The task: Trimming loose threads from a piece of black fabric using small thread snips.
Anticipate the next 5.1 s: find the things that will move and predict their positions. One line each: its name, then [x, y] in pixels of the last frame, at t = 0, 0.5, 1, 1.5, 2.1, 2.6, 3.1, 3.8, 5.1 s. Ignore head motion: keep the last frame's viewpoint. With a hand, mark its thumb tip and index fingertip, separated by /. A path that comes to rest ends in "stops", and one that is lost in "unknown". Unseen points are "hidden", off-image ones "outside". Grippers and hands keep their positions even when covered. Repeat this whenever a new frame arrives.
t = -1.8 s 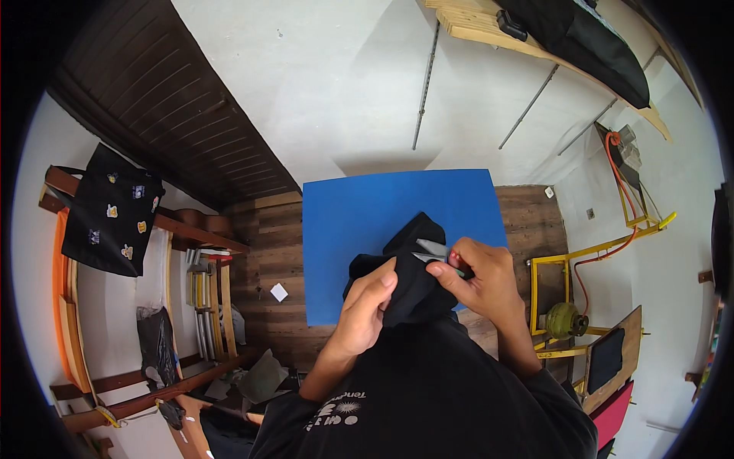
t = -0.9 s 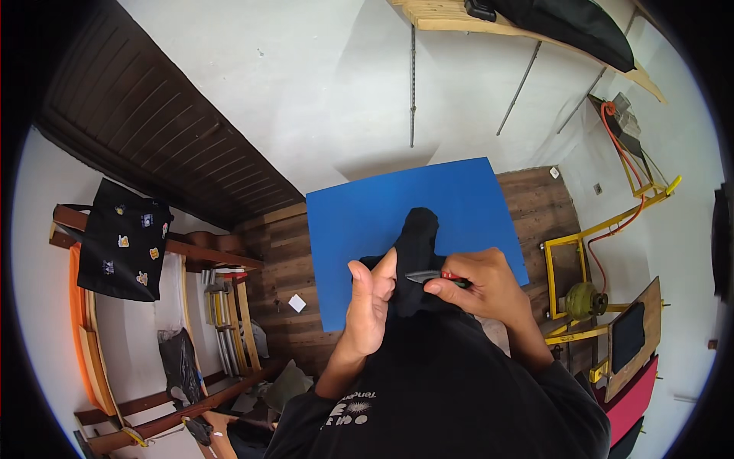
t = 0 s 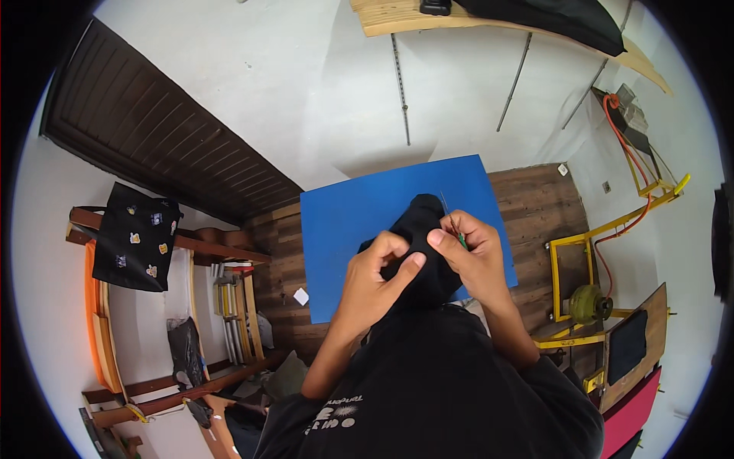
black fabric piece: [417, 252] [431, 253] [429, 248] [430, 235] [436, 220] [430, 214] [440, 230] [432, 235] [438, 225]
small thread snips: [453, 225] [457, 228] [458, 236] [457, 232] [452, 246] [468, 217] [471, 209] [462, 230] [458, 257]
left hand: [420, 255]/[397, 263] [435, 274]/[442, 256] [435, 265]/[444, 236] [384, 229]/[444, 218] [365, 222]/[444, 206] [410, 242]/[440, 205] [450, 265]/[452, 252] [439, 258]/[447, 234] [395, 209]/[455, 208]
right hand: [433, 233]/[443, 244] [440, 233]/[452, 236] [446, 244]/[465, 239] [446, 239]/[463, 240] [443, 259]/[458, 254] [450, 223]/[458, 227] [455, 215]/[461, 222] [451, 238]/[468, 239] [447, 262]/[463, 264]

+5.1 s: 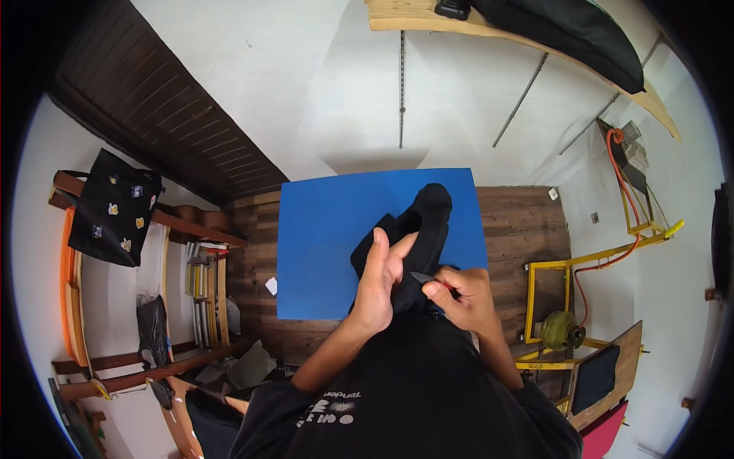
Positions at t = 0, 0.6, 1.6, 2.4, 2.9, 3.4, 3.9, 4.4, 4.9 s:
black fabric piece: [420, 247] [430, 243] [407, 253] [413, 264] [414, 256] [405, 265] [409, 265] [407, 287] [400, 290]
small thread snips: [436, 282] [477, 240] [439, 263] [432, 291] [452, 257] [449, 256] [444, 261] [440, 268] [436, 283]
left hand: [375, 226]/[440, 230] [436, 269]/[430, 253] [414, 295]/[429, 261] [352, 251]/[435, 257] [374, 250]/[449, 241] [423, 296]/[414, 293] [413, 284]/[423, 259] [352, 249]/[433, 265] [345, 246]/[441, 265]
right hand: [424, 287]/[441, 289] [455, 243]/[465, 256] [427, 272]/[447, 273] [423, 301]/[441, 299] [432, 262]/[442, 265] [430, 255]/[436, 261] [433, 266]/[454, 268] [430, 277]/[451, 280] [422, 297]/[443, 295]

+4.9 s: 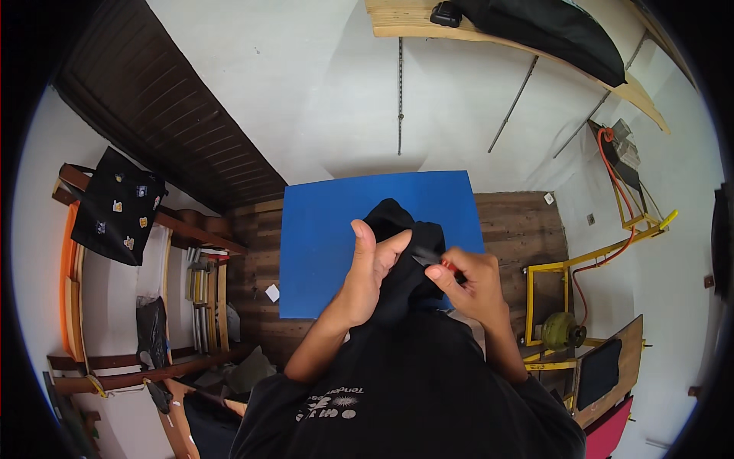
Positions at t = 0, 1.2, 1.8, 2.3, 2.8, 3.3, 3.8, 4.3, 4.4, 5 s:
black fabric piece: [404, 266] [410, 269] [405, 275] [409, 271] [431, 272] [421, 270] [414, 274] [418, 269] [418, 269] [429, 268]
small thread snips: [437, 262] [442, 252] [439, 258] [430, 279] [473, 236] [464, 227] [446, 250] [440, 261] [440, 262] [455, 241]
left hand: [355, 218]/[441, 242] [406, 274]/[419, 257] [365, 223]/[427, 247] [367, 219]/[435, 244] [436, 261]/[446, 250] [427, 287]/[431, 269] [378, 236]/[418, 252] [375, 207]/[445, 241] [375, 207]/[447, 240] [412, 223]/[447, 226]
right hand: [424, 274]/[444, 275] [431, 260]/[448, 262] [427, 262]/[448, 268] [420, 284]/[440, 289] [452, 239]/[461, 254] [457, 236]/[469, 252] [435, 255]/[456, 261] [428, 265]/[451, 268] [429, 268]/[452, 271] [436, 246]/[450, 255]

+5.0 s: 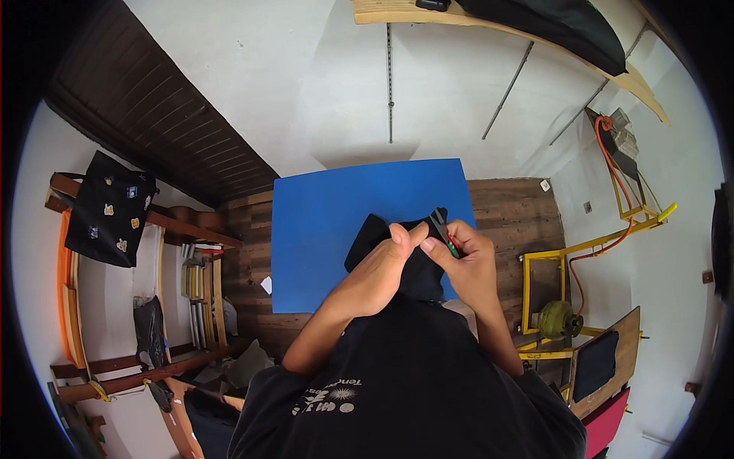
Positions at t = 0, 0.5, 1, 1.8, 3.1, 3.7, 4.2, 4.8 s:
black fabric piece: [415, 266] [422, 260] [409, 260] [414, 263] [409, 253] [409, 252] [415, 255] [413, 256]
small thread snips: [444, 236] [468, 226] [446, 247] [444, 269] [435, 261] [435, 261] [464, 259] [481, 235]
left hand: [394, 221]/[435, 221] [431, 285]/[429, 271] [417, 284]/[429, 259] [401, 278]/[419, 239] [413, 272]/[422, 238] [414, 273]/[422, 237] [414, 274]/[421, 235] [404, 269]/[417, 235]
right hand: [424, 242]/[439, 250] [447, 223]/[454, 237] [433, 257]/[450, 261] [428, 283]/[452, 271] [422, 275]/[452, 269] [421, 272]/[450, 269] [440, 272]/[464, 264] [467, 246]/[476, 256]

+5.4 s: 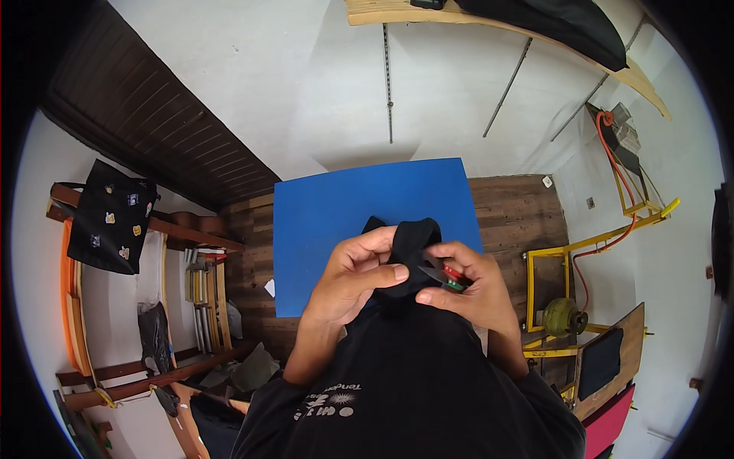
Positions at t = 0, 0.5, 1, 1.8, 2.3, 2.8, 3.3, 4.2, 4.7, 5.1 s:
black fabric piece: [412, 259] [408, 258] [438, 274] [413, 263] [423, 275] [420, 274] [420, 278] [413, 276] [418, 282] [419, 281]
small thread snips: [446, 277] [468, 261] [546, 215] [447, 253] [463, 252] [448, 257] [462, 257] [451, 252] [444, 255] [441, 255]
left hand: [402, 273]/[416, 232] [396, 261]/[407, 223] [416, 335]/[430, 312] [419, 271]/[432, 251] [419, 263]/[435, 253] [419, 268]/[436, 254] [420, 260]/[431, 248] [414, 255]/[418, 251] [412, 262]/[421, 260] unknown
right hand: [418, 290]/[428, 262] [435, 280]/[448, 270] [524, 233]/[523, 226] [430, 268]/[457, 257] [447, 264]/[469, 268] [434, 275]/[459, 276] [446, 273]/[469, 275] [427, 268]/[435, 257] [434, 267]/[458, 272] [432, 268]/[456, 276]

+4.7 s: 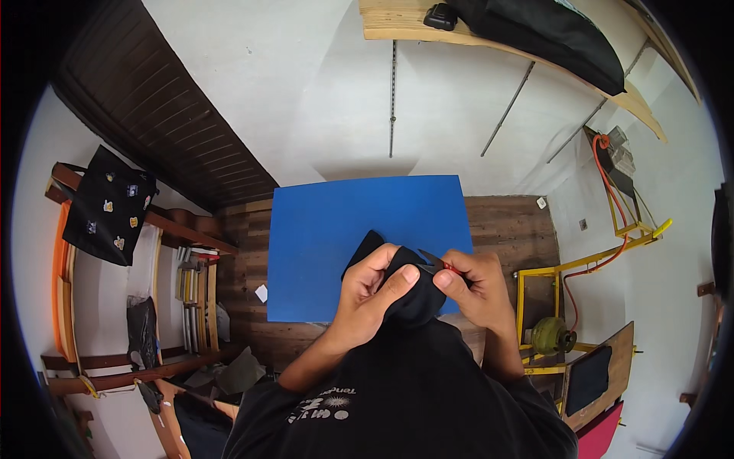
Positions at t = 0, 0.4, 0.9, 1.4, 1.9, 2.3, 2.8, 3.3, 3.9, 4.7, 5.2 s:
black fabric piece: [415, 289] [415, 289] [416, 289] [415, 289] [414, 290] [411, 291] [409, 290] [425, 268] [391, 265] [366, 267] [351, 272]
small thread snips: [440, 265] [438, 265] [434, 266] [432, 263] [437, 265] [437, 272] [438, 261] [471, 251] [439, 221] [394, 252] [388, 265]
right hand: [430, 276]/[452, 282] [429, 276]/[451, 286] [432, 275]/[447, 290] [433, 268]/[445, 289] [435, 274]/[447, 287] [426, 282]/[443, 285] [434, 271]/[446, 284] [445, 254]/[453, 257] [435, 234]/[439, 228] [381, 259]/[406, 263] [364, 277]/[385, 269]

